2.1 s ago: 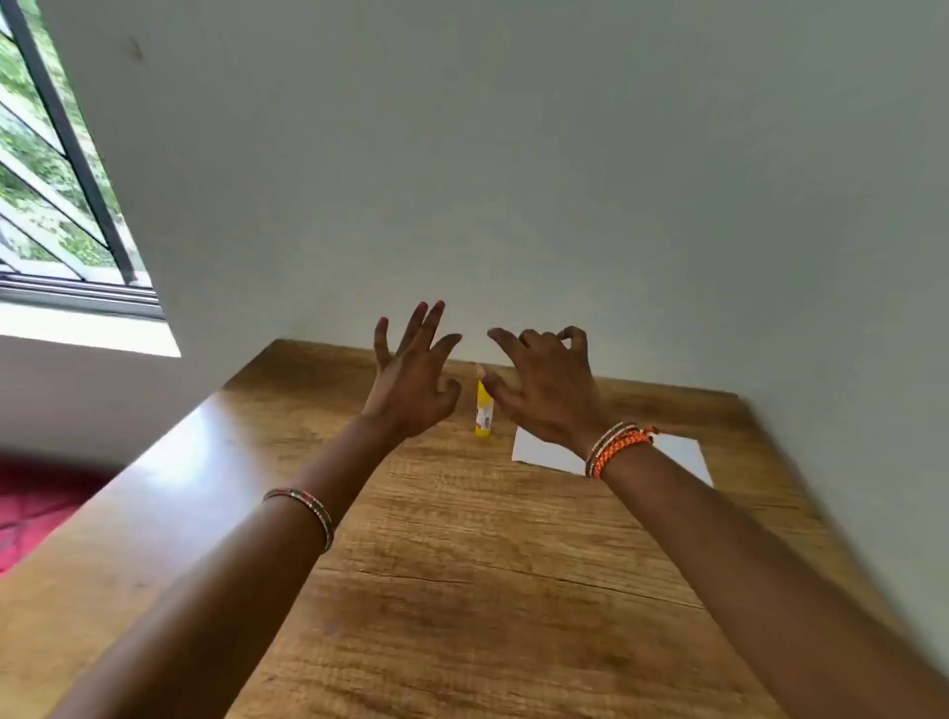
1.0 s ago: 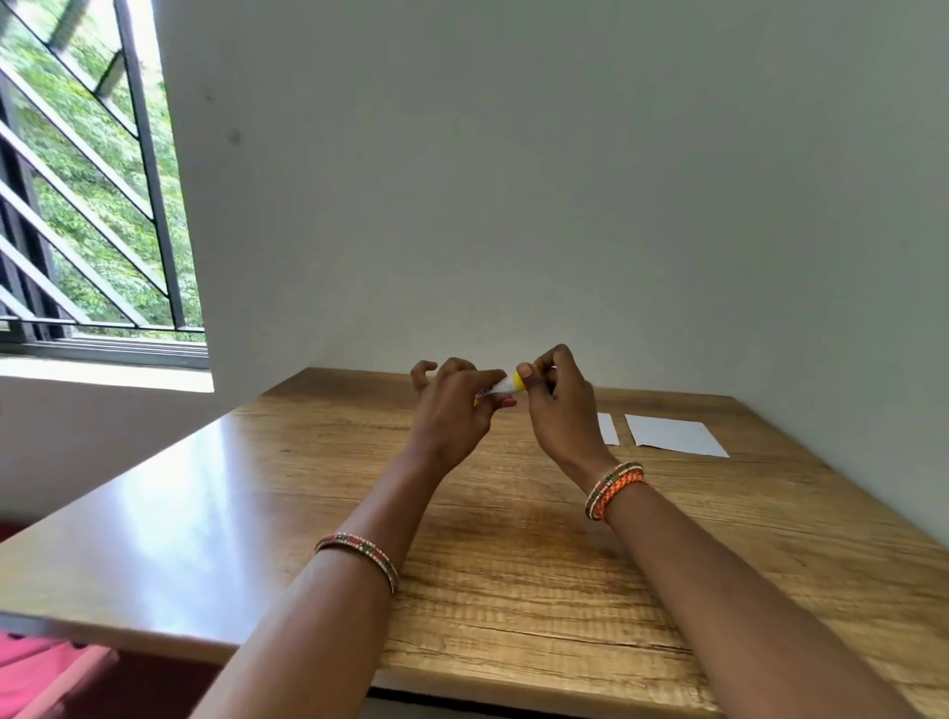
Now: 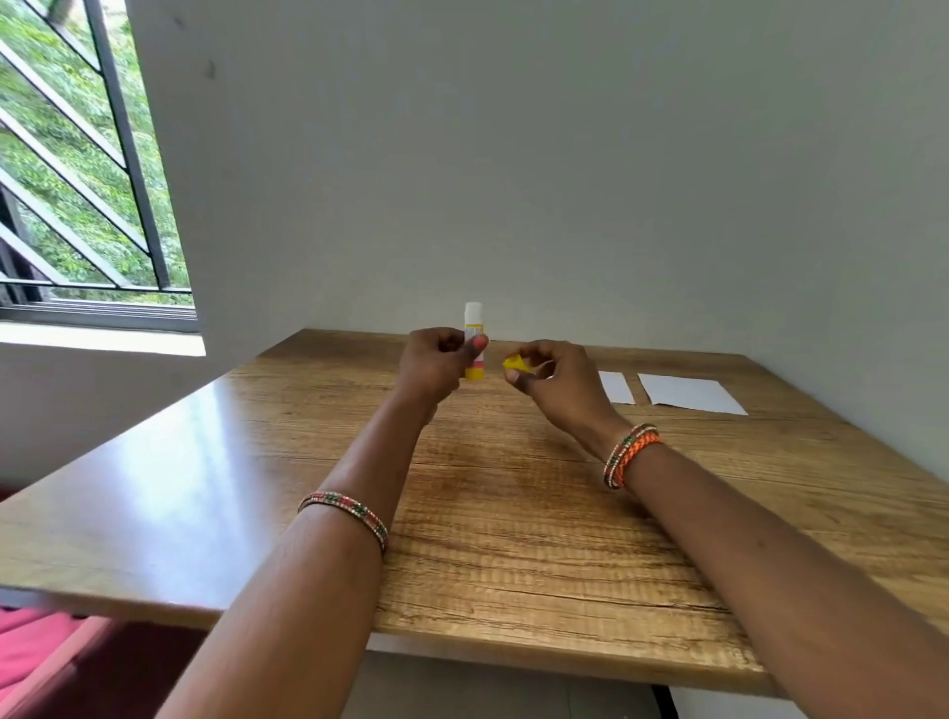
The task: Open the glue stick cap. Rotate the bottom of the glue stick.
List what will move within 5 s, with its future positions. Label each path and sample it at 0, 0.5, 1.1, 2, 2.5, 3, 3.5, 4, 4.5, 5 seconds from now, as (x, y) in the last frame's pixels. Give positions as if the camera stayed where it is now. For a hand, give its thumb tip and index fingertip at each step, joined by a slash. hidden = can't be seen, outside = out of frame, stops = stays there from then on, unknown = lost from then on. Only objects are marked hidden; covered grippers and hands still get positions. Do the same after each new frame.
white and yellow glue stick: (474, 341) (485, 334) (495, 301) (501, 300) (496, 305) (505, 285) (601, 380) (602, 397) (596, 355) (521, 295)
yellow glue stick cap: (516, 365) (506, 405) stops
left hand: (486, 335)/(481, 346) (498, 331)/(491, 329) (505, 288)/(503, 305) (508, 288)/(516, 292) (507, 288)/(517, 287) (503, 291)/(505, 288) (522, 333)/(529, 328) (518, 355)/(542, 344) (526, 350)/(540, 340) (515, 301)/(520, 294)
right hand: (507, 369)/(509, 351) (483, 389)/(525, 332) (497, 332)/(521, 327) (512, 320)/(510, 341) (527, 313)/(505, 365) (502, 326)/(522, 321) (514, 346)/(501, 377) (633, 386)/(598, 376) (595, 358)/(589, 347) (509, 333)/(511, 293)

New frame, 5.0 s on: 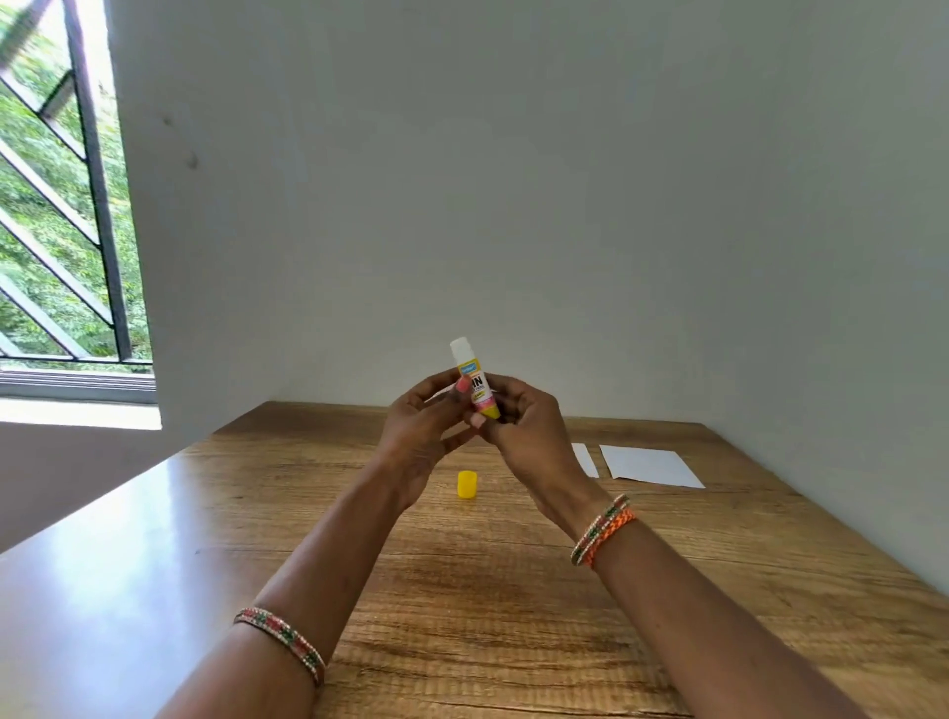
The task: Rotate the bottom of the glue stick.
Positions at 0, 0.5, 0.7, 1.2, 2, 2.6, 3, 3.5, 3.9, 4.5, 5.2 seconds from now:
white and yellow glue stick: (474, 378) (465, 374) (461, 372) (459, 372) (462, 372) (467, 369) (460, 365) (466, 371) (458, 365) (460, 373) (463, 373)
right hand: (465, 414)/(468, 374) (464, 411)/(468, 403) (478, 397)/(460, 419) (474, 392)/(479, 401) (486, 381)/(464, 404) (500, 371)/(458, 383) (474, 395)/(490, 389) (502, 372)/(476, 423) (469, 393)/(478, 401) (482, 387)/(472, 413) (484, 385)/(485, 387)

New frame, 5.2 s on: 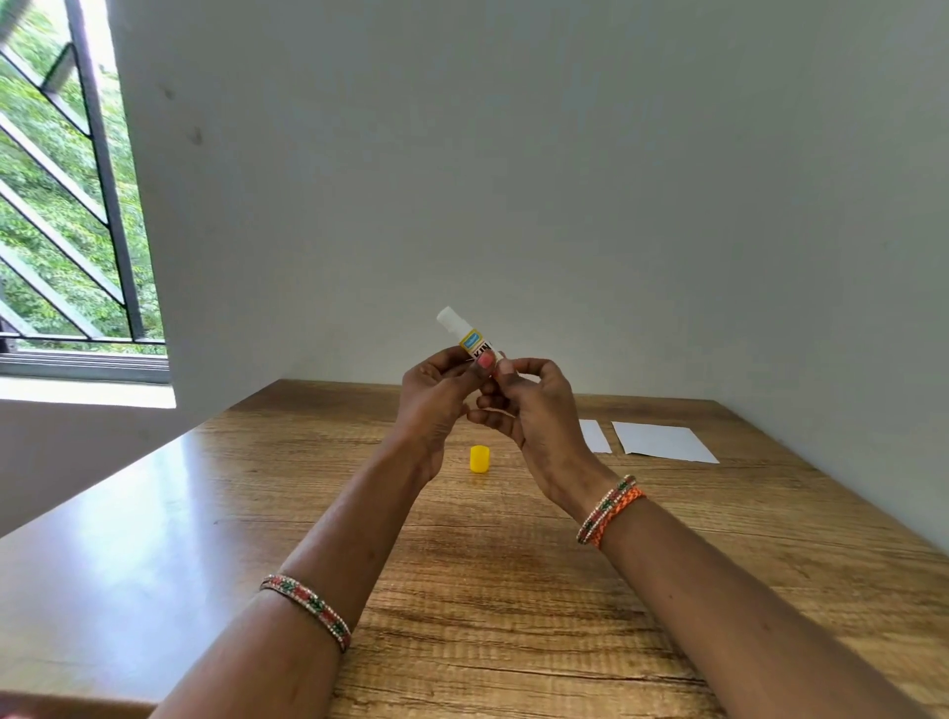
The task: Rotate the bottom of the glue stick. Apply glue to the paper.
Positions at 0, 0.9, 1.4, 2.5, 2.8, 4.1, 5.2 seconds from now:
white and yellow glue stick: (476, 345) (598, 336) (648, 372) (572, 394) (525, 418) (472, 451) (521, 450)
white paper square: (593, 436) (593, 436) (592, 430) (528, 550) (515, 548) (504, 566) (508, 574)
left hand: (496, 354)/(495, 355) (518, 394)/(525, 379) (567, 436)/(562, 414) (502, 519)/(499, 509) (462, 520)/(449, 511) (462, 507)/(466, 492) (463, 509)/(463, 493)
right hand: (497, 359)/(499, 361) (608, 335)/(603, 339) (658, 356)/(652, 374) (562, 372)/(559, 394) (499, 408)/(508, 420) (449, 472)/(465, 459) (495, 472)/(513, 455)

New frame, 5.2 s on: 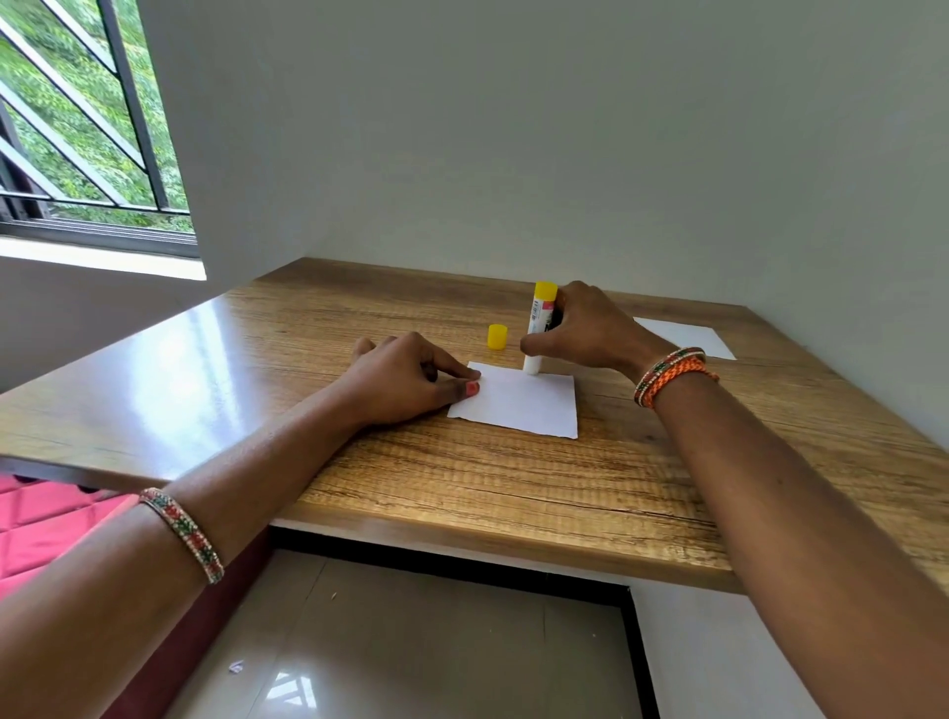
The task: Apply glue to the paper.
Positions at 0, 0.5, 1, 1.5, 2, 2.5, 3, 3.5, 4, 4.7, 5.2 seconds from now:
white and yellow glue stick: (538, 326) (563, 329) (586, 281) (558, 297) (505, 313) (494, 322) (507, 326) (528, 331) (549, 336) (559, 309) (546, 326)
left hand: (478, 373)/(479, 362) (478, 373)/(478, 362) (481, 373)/(476, 363) (491, 384)/(520, 374) (499, 392)/(511, 375) (495, 384)/(513, 362) (495, 383)/(511, 362) (494, 384)/(508, 363) (492, 386)/(508, 365) (507, 401)/(512, 366) (503, 411)/(525, 382)
right hand: (511, 344)/(529, 332) (541, 349)/(554, 334) (560, 297)/(574, 294) (533, 311)/(547, 306) (480, 330)/(494, 320) (472, 339)/(486, 328) (485, 347)/(496, 333) (502, 351)/(521, 344) (519, 353)/(541, 341) (531, 319)/(546, 319) (520, 340)/(537, 331)

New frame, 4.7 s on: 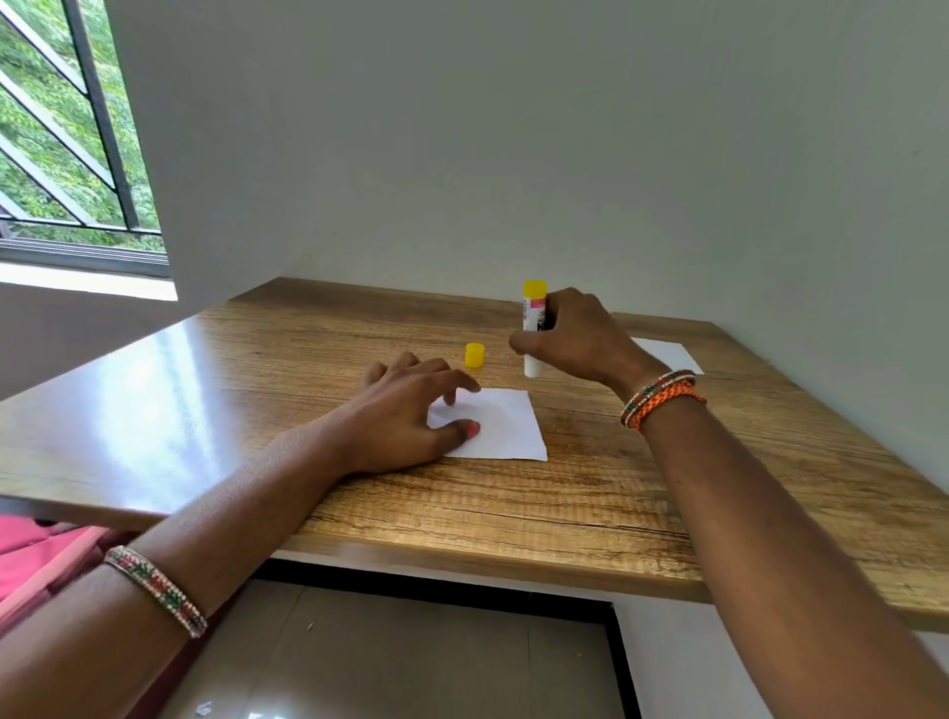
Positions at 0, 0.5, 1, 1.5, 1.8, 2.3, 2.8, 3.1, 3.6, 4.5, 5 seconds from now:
white and yellow glue stick: (534, 328) (521, 344) (523, 353) (532, 366) (538, 375) (545, 397) (595, 331) (572, 346) (559, 350) (540, 359) (543, 373)
left hand: (484, 419)/(489, 384) (480, 429)/(502, 399) (479, 430)/(501, 403) (480, 431)/(501, 402) (481, 430)/(500, 403) (480, 431)/(500, 403) (482, 397)/(489, 381) (442, 433)/(492, 416) (468, 407)/(499, 389) (479, 432)/(502, 411) (483, 432)/(500, 411)
right hand: (507, 338)/(521, 338) (496, 358)/(513, 349) (495, 363)/(513, 356) (495, 372)/(517, 366) (501, 382)/(523, 371) (503, 400)/(533, 406) (561, 326)/(574, 349) (542, 345)/(558, 361) (526, 350)/(542, 351) (509, 363)/(525, 359) (504, 370)/(524, 377)

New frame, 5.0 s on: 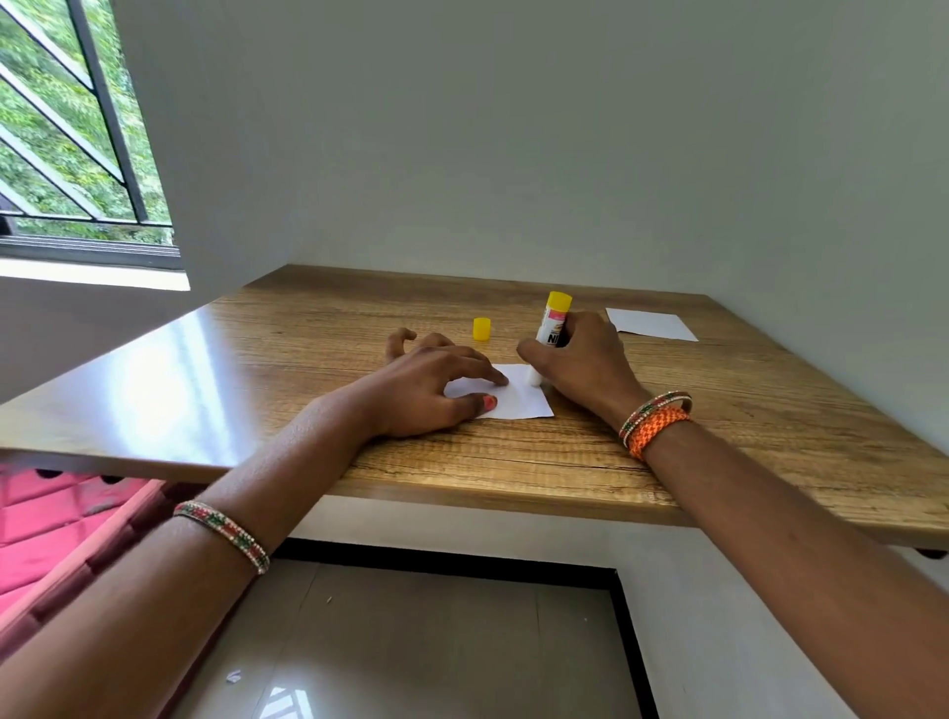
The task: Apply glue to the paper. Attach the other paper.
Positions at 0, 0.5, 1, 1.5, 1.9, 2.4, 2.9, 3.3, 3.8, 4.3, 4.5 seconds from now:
white and yellow glue stick: (549, 336) (557, 354) (597, 337) (580, 310) (533, 288) (526, 299) (527, 301) (527, 301) (527, 301) (527, 301) hidden
white paper square: (651, 323) (651, 323) (651, 323) (651, 323) (651, 323) (651, 323) (641, 317) (646, 313) (664, 240) (523, 254) (490, 301)
left hand: (495, 393)/(509, 376) (493, 393)/(508, 377) (493, 393)/(508, 374) (462, 338)/(500, 334) (440, 288)/(473, 271) (447, 297)/(480, 284) (448, 286)/(475, 271) (451, 281)/(477, 270) (484, 255)/(504, 234) (476, 284)/(458, 199) (452, 303)/(456, 276)
right hand: (511, 338)/(530, 344) (523, 356)/(540, 371) (568, 332)/(571, 342) (571, 304)/(576, 264) (516, 300)/(570, 241) (506, 318)/(544, 271) (672, 310)/(701, 321) (651, 328)/(685, 326) (651, 261)/(662, 253) (533, 271)/(562, 232) (515, 317)/(500, 277)

